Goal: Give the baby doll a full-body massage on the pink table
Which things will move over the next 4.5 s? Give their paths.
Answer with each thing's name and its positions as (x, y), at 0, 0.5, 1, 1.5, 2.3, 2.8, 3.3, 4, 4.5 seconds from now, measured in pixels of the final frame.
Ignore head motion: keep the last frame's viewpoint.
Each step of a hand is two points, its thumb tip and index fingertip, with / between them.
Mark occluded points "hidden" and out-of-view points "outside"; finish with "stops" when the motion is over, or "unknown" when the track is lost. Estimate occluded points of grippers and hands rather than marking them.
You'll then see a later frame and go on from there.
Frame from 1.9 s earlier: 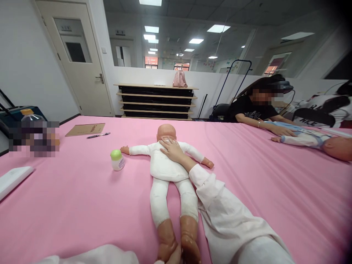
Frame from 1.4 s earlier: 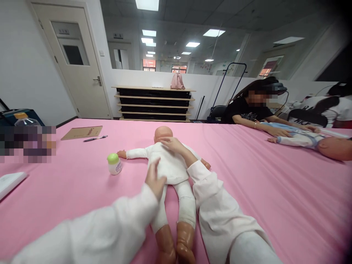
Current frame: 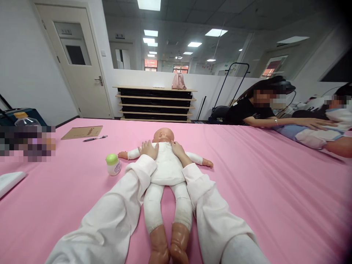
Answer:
small bottle with green cap: (113, 164) (113, 164) (113, 164) (136, 175) (123, 169) stops
left hand: (157, 143)/(150, 140) (153, 147)/(149, 143) (118, 163)/(99, 151) (136, 179)/(140, 177) (131, 177)/(122, 169) unknown
right hand: (171, 140)/(172, 142) (177, 143)/(176, 143) (151, 158)/(142, 160) (147, 160)/(130, 171) (152, 153)/(136, 160) unknown

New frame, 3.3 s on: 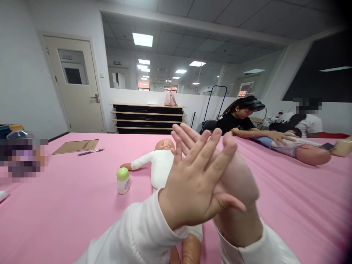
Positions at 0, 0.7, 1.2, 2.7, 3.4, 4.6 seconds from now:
left hand: (249, 203)/(231, 138) (187, 156)/(188, 142) (165, 160)/(164, 154) (161, 159)/(153, 153) (167, 164)/(167, 156) (161, 161)/(157, 155)

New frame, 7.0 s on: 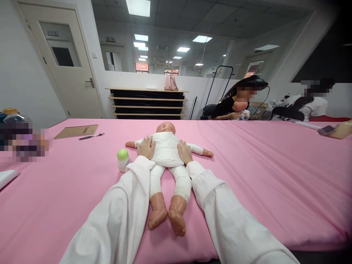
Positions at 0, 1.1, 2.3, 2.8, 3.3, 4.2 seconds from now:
left hand: (154, 142)/(152, 137) (142, 144)/(139, 139) (165, 191)/(174, 193) (173, 145)/(175, 138) (156, 129)/(151, 132) (163, 146)/(153, 142)
right hand: (179, 145)/(178, 140) (196, 151)/(197, 146) (185, 184)/(175, 180) unknown

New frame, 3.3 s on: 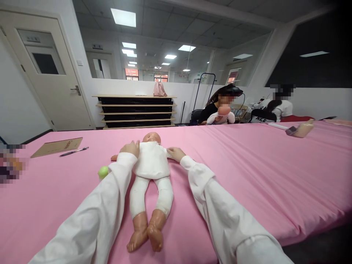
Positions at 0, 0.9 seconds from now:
left hand: (140, 141)/(136, 144) (148, 157)/(139, 153)
right hand: (165, 150)/(164, 151) (160, 160)/(168, 152)

